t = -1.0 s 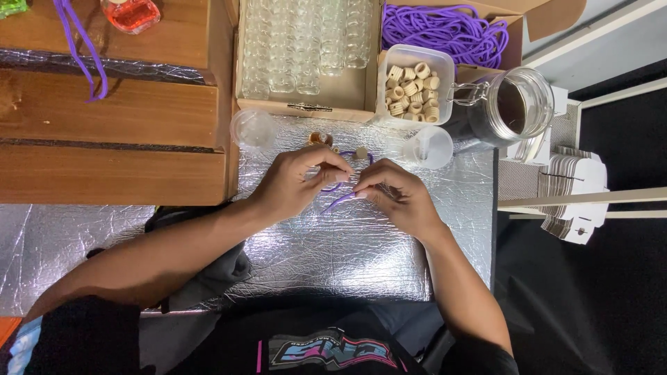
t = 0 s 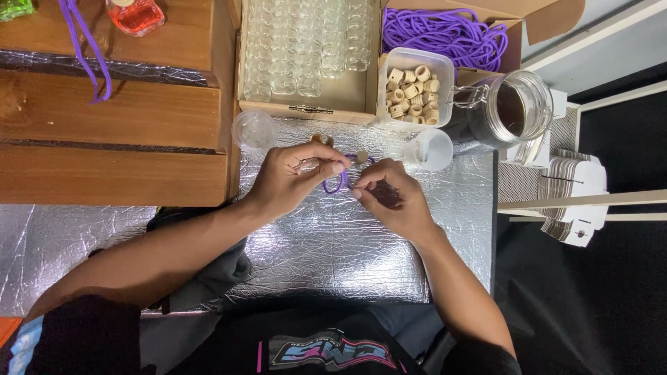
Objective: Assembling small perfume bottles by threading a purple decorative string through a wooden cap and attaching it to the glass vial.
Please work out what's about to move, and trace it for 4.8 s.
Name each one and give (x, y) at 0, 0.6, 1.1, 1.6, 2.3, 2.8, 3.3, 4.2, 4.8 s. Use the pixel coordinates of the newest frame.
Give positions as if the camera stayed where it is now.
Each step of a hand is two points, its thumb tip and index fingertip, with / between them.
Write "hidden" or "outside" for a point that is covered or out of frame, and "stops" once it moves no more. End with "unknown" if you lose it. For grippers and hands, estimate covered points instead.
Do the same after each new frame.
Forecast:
purple string threaded through a wooden cap: (344, 177) (347, 190) (348, 189) (349, 192) (351, 182) (350, 182) (347, 180) stops
small wooden bead: hidden hidden hidden hidden (336, 153) (336, 153) (336, 153) (352, 161) (362, 167)
left hand: (342, 167)/(347, 159) (347, 185)/(349, 155) (346, 188)/(349, 166) (345, 193)/(351, 172) (347, 188)/(350, 190) (347, 190)/(351, 191) (344, 188)/(347, 189) (341, 182)/(340, 185) (340, 182)/(341, 185)
right hand: (354, 192)/(356, 184) (356, 186)/(348, 177) (357, 186)/(351, 180) (355, 187)/(352, 184) (364, 180)/(355, 177) (359, 183)/(358, 184) (370, 172)/(361, 165) (353, 166)/(344, 158) (360, 171)/(361, 162)

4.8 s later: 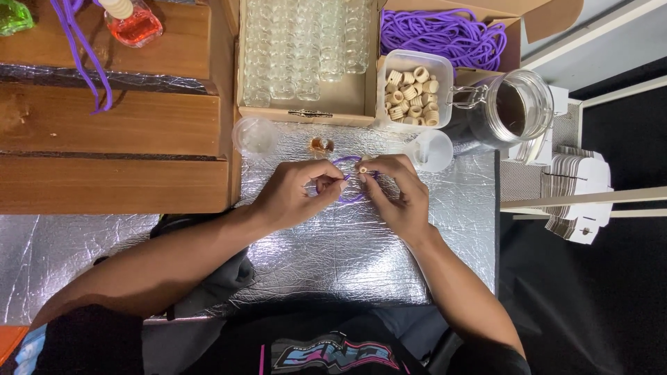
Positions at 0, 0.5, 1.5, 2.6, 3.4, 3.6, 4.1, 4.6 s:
purple string threaded through a wooden cap: (347, 179) (347, 181) (347, 182) (348, 185) (356, 186) (358, 186) (361, 185) (355, 187)
small wooden bead: (363, 170) (361, 176) (353, 182) (351, 184) hidden hidden hidden hidden
left hand: (341, 186)/(341, 189) (341, 189)/(342, 192) (342, 185)/(346, 185) (344, 188)/(352, 183) (345, 192)/(350, 187) (344, 192)/(351, 189) (344, 190)/(349, 187) (345, 181)/(348, 213)
right hand: (360, 174)/(361, 165) (360, 179)/(359, 171) (354, 187)/(353, 174) (356, 184)/(355, 186) (370, 179)/(369, 182) (372, 179)/(372, 182) (382, 178)/(381, 178) (361, 204)/(368, 199)

